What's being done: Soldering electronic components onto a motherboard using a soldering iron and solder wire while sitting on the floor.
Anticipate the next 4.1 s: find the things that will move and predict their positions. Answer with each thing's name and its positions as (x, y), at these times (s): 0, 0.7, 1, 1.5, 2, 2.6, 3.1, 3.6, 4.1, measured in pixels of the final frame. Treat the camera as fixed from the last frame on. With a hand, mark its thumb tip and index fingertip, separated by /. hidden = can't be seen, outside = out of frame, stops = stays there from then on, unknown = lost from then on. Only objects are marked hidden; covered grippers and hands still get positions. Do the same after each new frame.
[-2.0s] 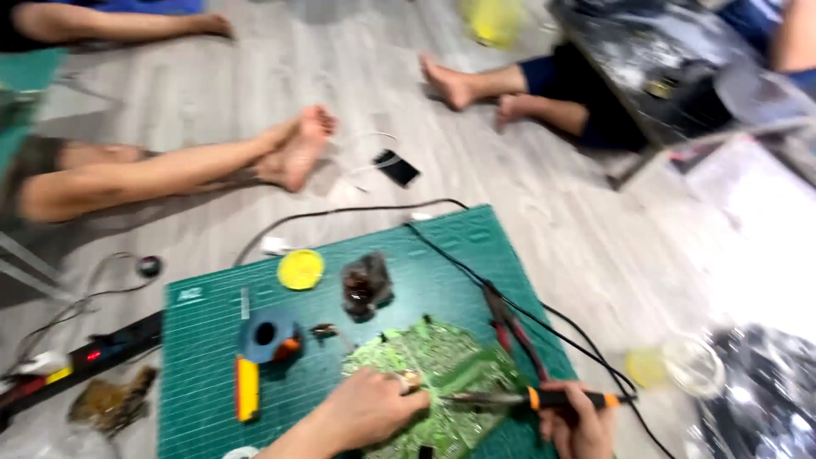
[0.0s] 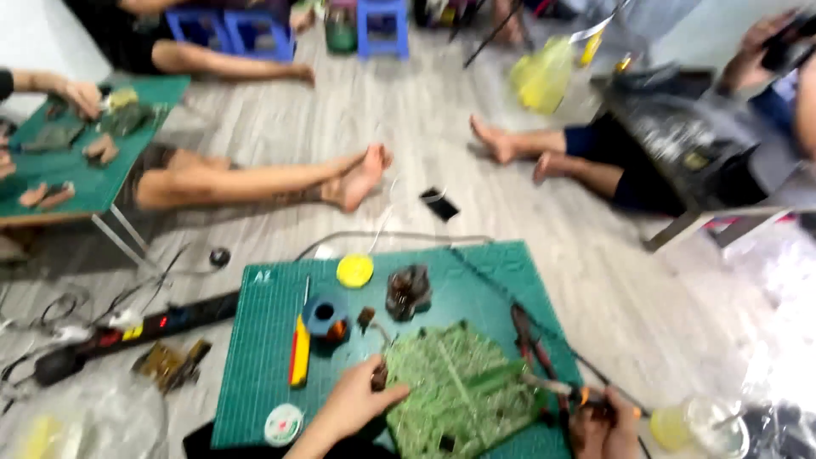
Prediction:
brown and green circuit board: (459, 389) (469, 371) (479, 325) (470, 341) (471, 325) stops
black and orange soldering iron: (587, 397) (649, 228) (638, 209) (594, 230) (561, 257) (527, 260) (551, 269) (551, 270) (540, 273)
left hand: (403, 394)/(379, 386) (422, 374)/(412, 363) (447, 356)/(446, 348) (456, 372)/(461, 347) (439, 354)/(453, 337) (443, 361)/(450, 335) (438, 370)/(450, 340) (456, 373)/(450, 344) (419, 317)/(415, 312)
right hand: (613, 391)/(589, 389) (681, 216)/(657, 228) (673, 199)/(656, 204) (632, 225)/(605, 215) (575, 243)/(569, 256) (547, 248)/(541, 257) (574, 249)/(560, 265) (571, 250)/(556, 266) (555, 252)/(541, 266)

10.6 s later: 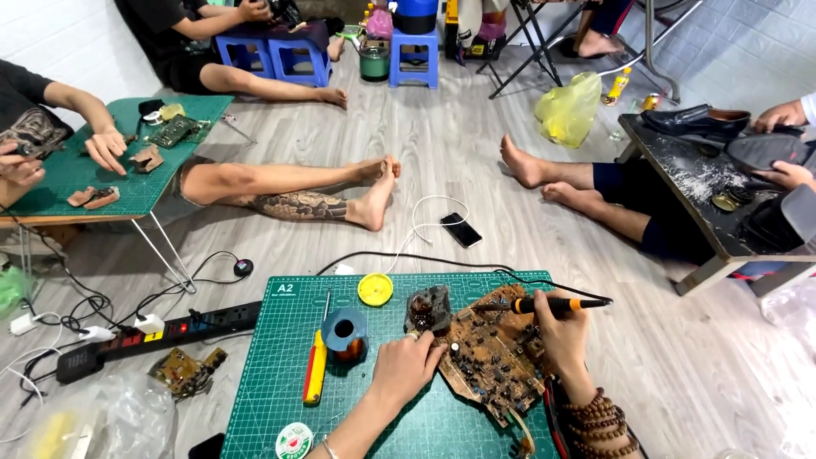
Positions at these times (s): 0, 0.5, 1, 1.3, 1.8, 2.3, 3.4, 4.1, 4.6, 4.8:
left hand: (442, 344)/(425, 351) (442, 345)/(425, 350) (474, 419)/(450, 359) unknown

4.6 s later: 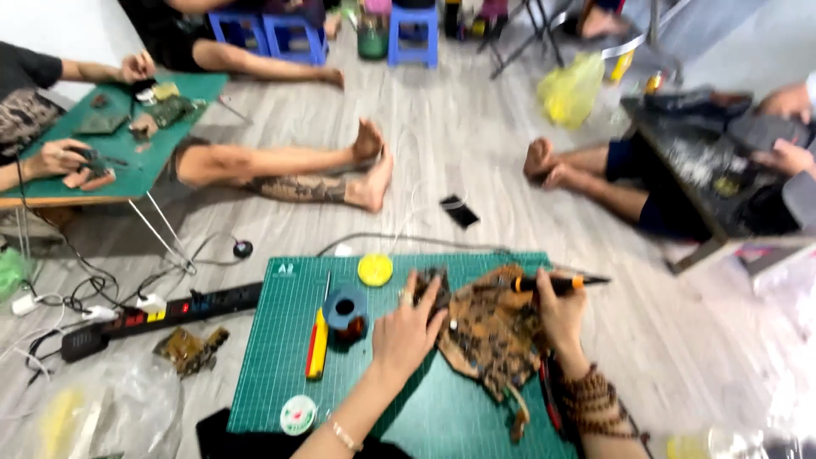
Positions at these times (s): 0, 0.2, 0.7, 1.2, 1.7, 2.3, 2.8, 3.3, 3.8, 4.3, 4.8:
brown and green circuit board: (493, 330) (493, 330) (493, 330) (493, 330) (493, 330) (493, 330) (486, 330) (487, 330) (484, 345) (453, 362) (458, 366)
black and orange soldering iron: (537, 283) (538, 282) (537, 280) (537, 284) (544, 279) (540, 277) (531, 284) (540, 283) (553, 294) stops
left hand: (440, 307)/(435, 277) (438, 302)/(432, 278) (431, 295)/(429, 275) (427, 300)/(422, 273) (431, 294)/(428, 268) (474, 349)/(458, 345) (499, 398)/(486, 361) (489, 400)/(481, 364) (467, 397)/(465, 363) (413, 415)/(427, 369) (424, 362)/(404, 344)
right hand: (537, 267)/(533, 277) (540, 265)/(536, 276) (538, 267)/(535, 277) (543, 271)/(540, 283) (551, 262)/(543, 275) (545, 263)/(538, 273) (539, 269)/(532, 278) (546, 272)/(545, 278) (559, 275)/(558, 285) (574, 267)/(562, 278) (566, 274)/(565, 277)

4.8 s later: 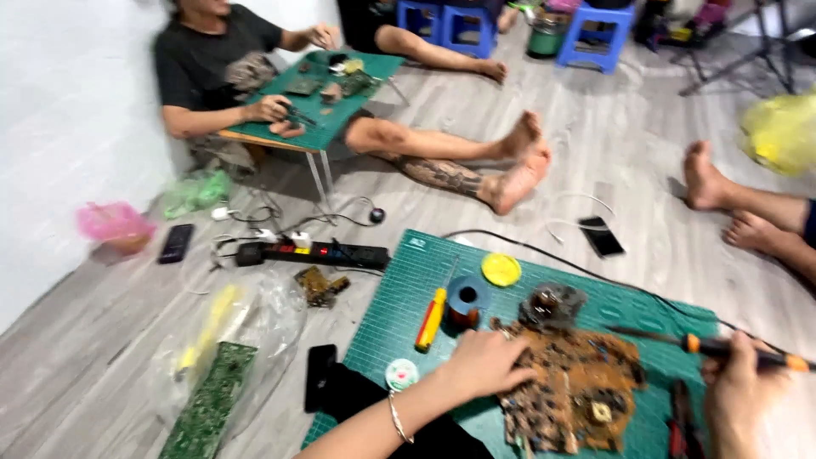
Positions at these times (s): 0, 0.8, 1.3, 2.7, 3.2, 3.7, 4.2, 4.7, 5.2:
brown and green circuit board: (569, 389) (573, 373) (573, 370) (562, 373) (557, 365) (551, 371) (563, 370) (566, 370) (553, 380)
black and orange soldering iron: (717, 348) (684, 328) (682, 328) (680, 334) (694, 327) (683, 340) (701, 329) (688, 332) (679, 332)
left hand: (538, 372)/(518, 346) (538, 359)/(524, 336) (538, 360)/(524, 340) (537, 361)/(525, 335) (520, 347)/(515, 325) (510, 346)/(513, 323) (516, 342)/(515, 328) (519, 349)/(510, 338) (516, 344)/(511, 334)
right hand: (741, 335)/(737, 339) (699, 315)/(684, 325) (695, 316)/(680, 327) (697, 319)/(678, 329) (718, 323)/(710, 335) (708, 322)/(704, 336) (721, 319)/(713, 332) (708, 319)/(690, 331) (702, 324)/(695, 338)

